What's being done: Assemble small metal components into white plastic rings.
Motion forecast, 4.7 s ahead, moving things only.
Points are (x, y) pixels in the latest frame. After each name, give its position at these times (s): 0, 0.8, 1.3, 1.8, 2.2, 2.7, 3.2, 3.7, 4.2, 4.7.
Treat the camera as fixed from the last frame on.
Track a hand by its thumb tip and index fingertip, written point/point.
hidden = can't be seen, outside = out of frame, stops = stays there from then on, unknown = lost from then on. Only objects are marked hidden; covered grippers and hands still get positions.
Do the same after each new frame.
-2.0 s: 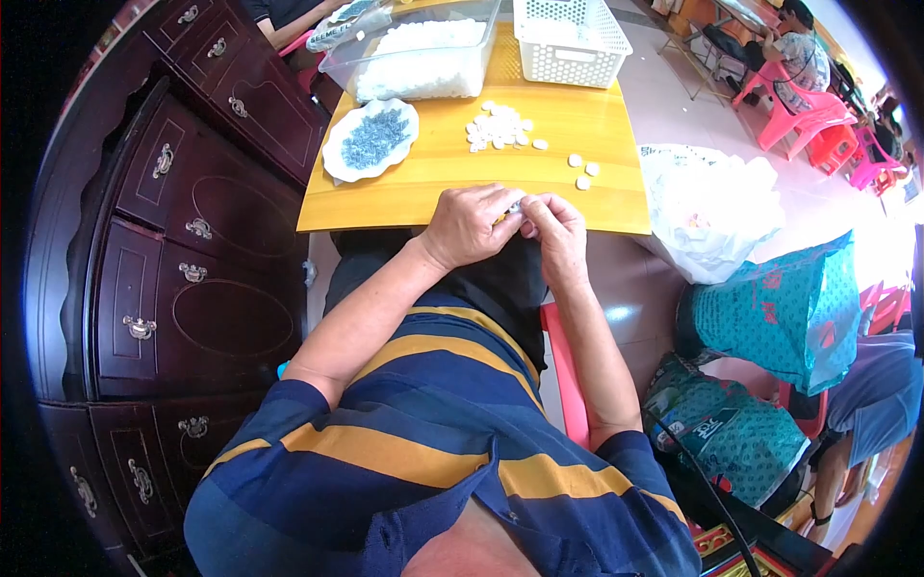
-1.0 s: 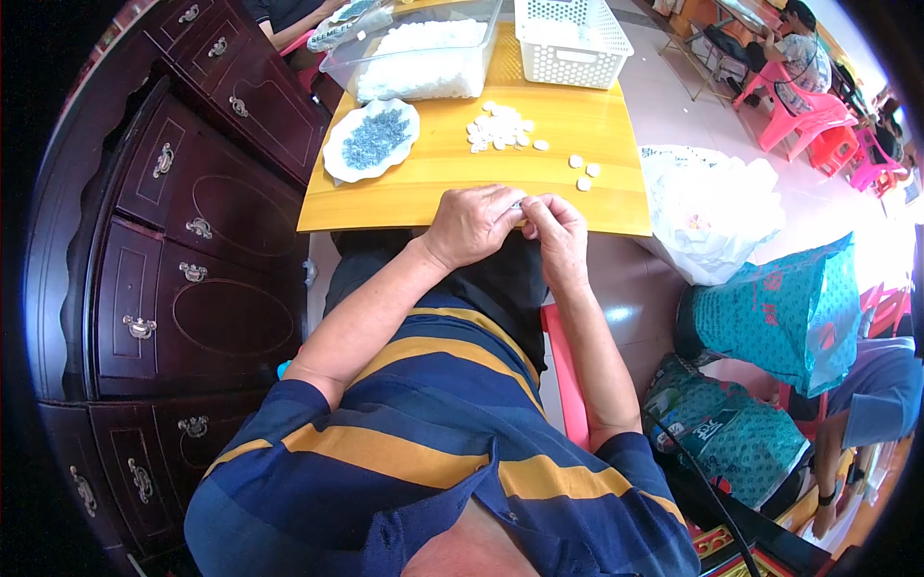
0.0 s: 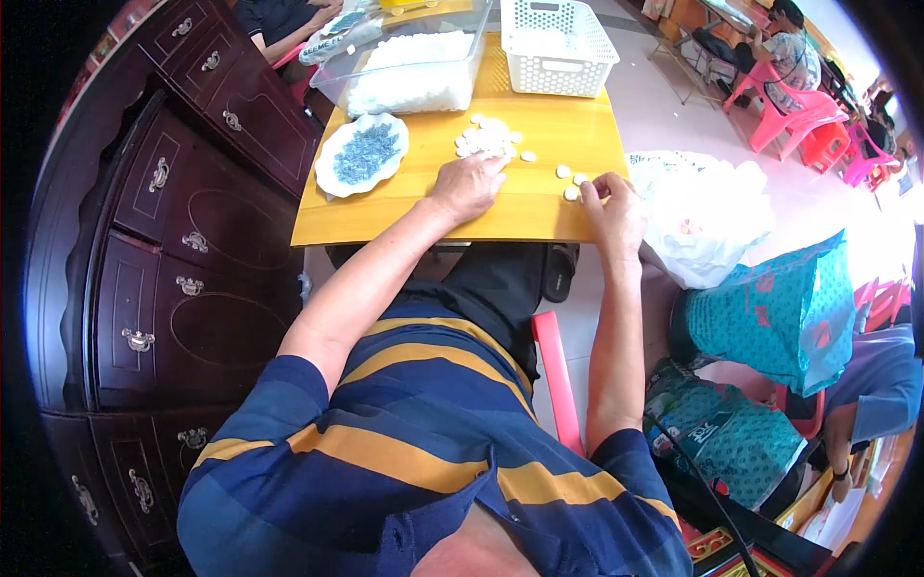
white plastic ring: hidden hidden hidden hidden (474, 192) (465, 194) (463, 185) (486, 171) (474, 171) (475, 172)
left hand: (503, 176)/(506, 161) (472, 242)/(471, 234) (466, 239)/(462, 237) (429, 212)/(430, 213) (440, 207)/(441, 206) (449, 206)/(448, 207) (440, 186)/(444, 187) (459, 174)/(461, 174) (463, 164)/(469, 167) (465, 164)/(470, 169)
right hand: (588, 183)/(598, 191) (476, 152)/(478, 151) (464, 171)/(474, 172) (469, 170)/(478, 172) (478, 172)/(478, 180) (469, 186)/(469, 189) (464, 189)/(462, 183) (490, 168)/(484, 170) (482, 171)/(480, 173) (483, 172)/(480, 172)

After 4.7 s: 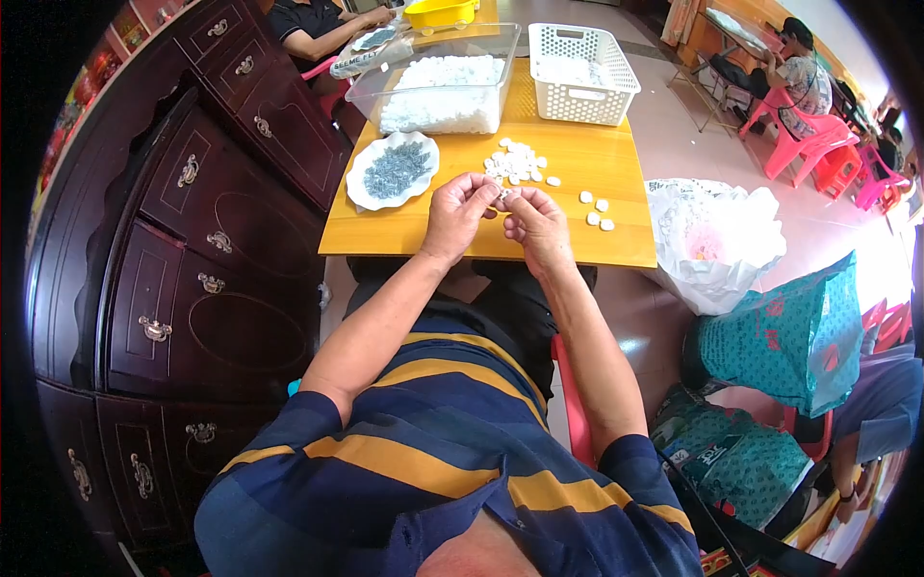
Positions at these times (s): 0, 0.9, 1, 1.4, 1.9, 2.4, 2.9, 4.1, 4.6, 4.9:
white plastic ring: (504, 193) (532, 186) (532, 184) (535, 187) (526, 190) (512, 195) stops
white plastic cap: hidden hidden hidden (488, 170) (484, 180) (478, 193) (475, 195) (473, 207) (490, 209) (490, 210)
left hand: (494, 186)/(499, 190) (477, 176)/(480, 167) (477, 176)/(479, 165) (487, 179)/(486, 172) (474, 192)/(468, 187) (482, 198)/(479, 190) (481, 201)/(483, 192) (472, 198)/(477, 203) (491, 211)/(499, 201) (491, 215)/(497, 202)
right hand: (512, 194)/(508, 194) (536, 187)/(534, 189) (536, 187)/(535, 189) (538, 189)/(538, 188) (528, 192)/(528, 191) (516, 196)/(515, 195) (509, 198)/(508, 194) stops

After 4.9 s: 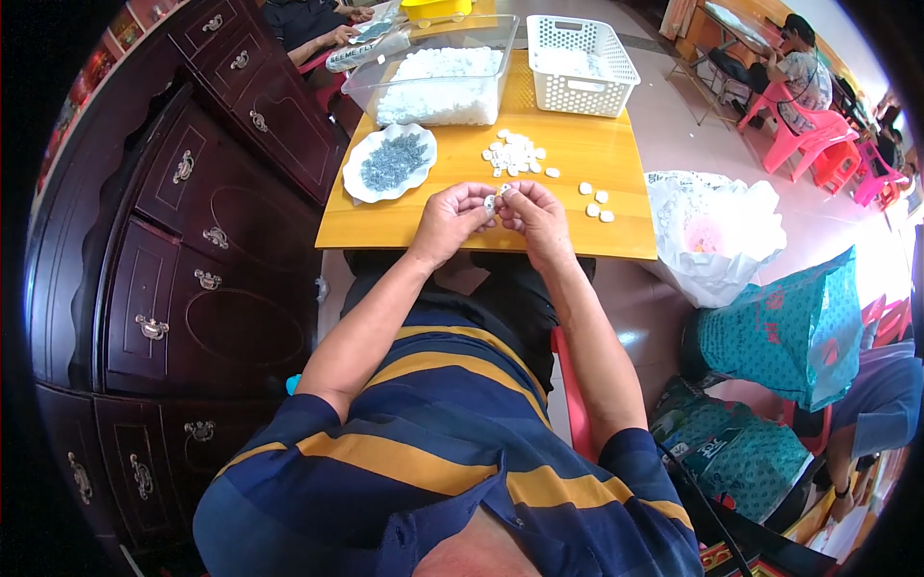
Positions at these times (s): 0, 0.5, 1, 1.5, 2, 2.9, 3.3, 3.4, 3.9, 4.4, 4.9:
white plastic ring: (505, 189) (499, 196) stops
right hand: (510, 189)/(507, 189) (503, 195)/(499, 196) (502, 197)/(499, 198) (498, 202)/(496, 201) (497, 201)/(491, 205) (499, 196)/(496, 202) (502, 193)/(497, 198) (502, 192)/(496, 198) (504, 190)/(497, 201) stops

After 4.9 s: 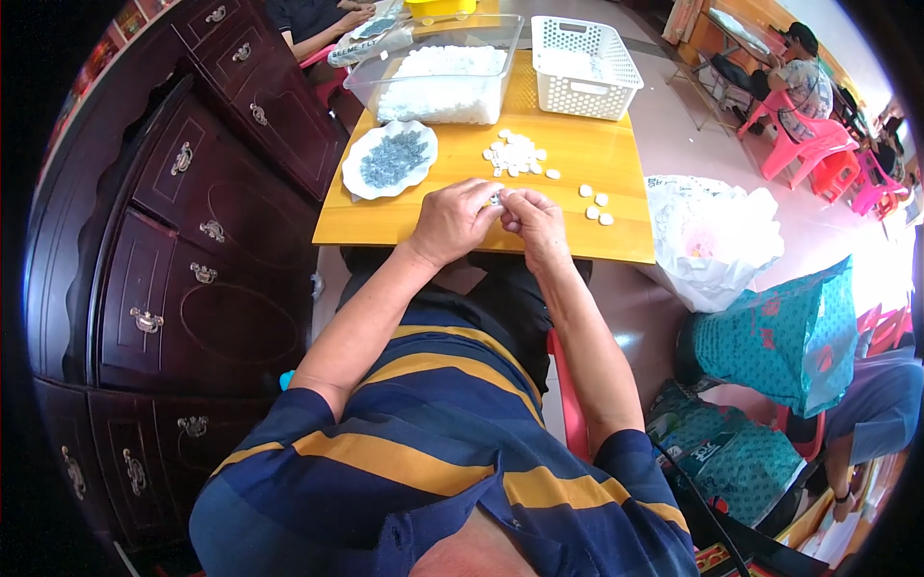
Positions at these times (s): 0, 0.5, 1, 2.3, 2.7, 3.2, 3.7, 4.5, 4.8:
white plastic ring: (495, 199) (494, 199) (494, 199) hidden hidden (606, 207) stops
white plastic ring: hidden hidden hidden hidden hidden (507, 168) (509, 181) (513, 205) (516, 205)
left hand: (500, 202)/(498, 190) (499, 197)/(504, 184) (499, 207)/(502, 188) (523, 191)/(527, 169) (523, 193)/(524, 181) (498, 247)/(495, 230) (489, 252)/(486, 249) (492, 201)/(493, 205) (507, 201)/(509, 205)
right hand: (505, 191)/(502, 204) (510, 188)/(502, 194) (504, 194)/(498, 201) (599, 192)/(608, 186) (562, 178)/(568, 174) (509, 173)/(511, 171) (490, 185)/(499, 187) (519, 203)/(513, 203) (523, 204)/(519, 204)

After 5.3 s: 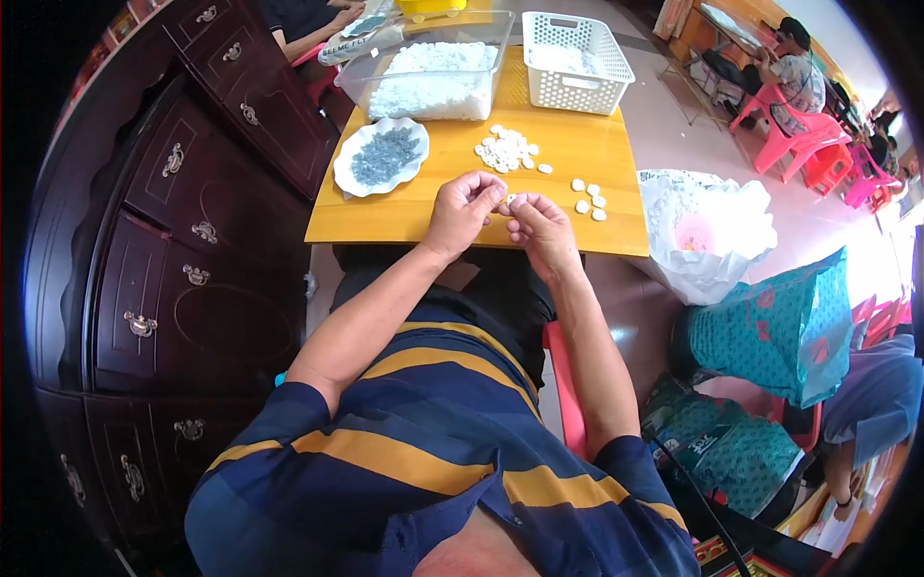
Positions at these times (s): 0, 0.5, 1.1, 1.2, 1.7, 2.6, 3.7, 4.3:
white plastic ring: (511, 199) (512, 197) (509, 200) (511, 201) (516, 199) (562, 189) (549, 189) (534, 193)
white plastic cap: (544, 169) (544, 169) (544, 169) (544, 169) (544, 169) hidden hidden (509, 198)
left hand: (502, 187)/(503, 194) (502, 190)/(504, 196) (503, 194)/(505, 199) (504, 194)/(506, 200) (511, 194)/(513, 199) (547, 172)/(543, 173) (522, 204)/(529, 194) (515, 200)/(518, 196)
right hand: (516, 199)/(512, 201) (518, 199)/(515, 199) (511, 204)/(513, 204) (512, 204)/(514, 203) (518, 202)/(520, 203) (562, 192)/(569, 191) (551, 193)/(555, 188) (538, 195)/(539, 191)

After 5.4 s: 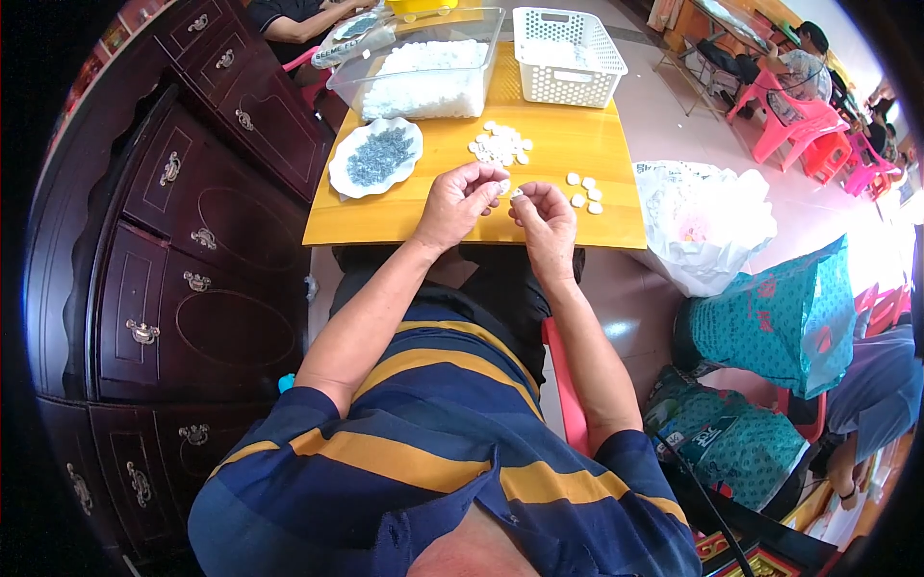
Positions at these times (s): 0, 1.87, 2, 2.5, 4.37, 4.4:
white plastic cap: (504, 185) hidden hidden (505, 205) hidden hidden
left hand: (498, 184)/(505, 179) (511, 205)/(514, 194) (512, 202)/(515, 196) (513, 212)/(518, 190) (487, 200)/(485, 197) (487, 199)/(484, 198)
right hand: (518, 197)/(520, 192) (524, 198)/(512, 199) (527, 197)/(512, 201) (517, 198)/(507, 206) (532, 198)/(535, 192) (527, 201)/(530, 194)

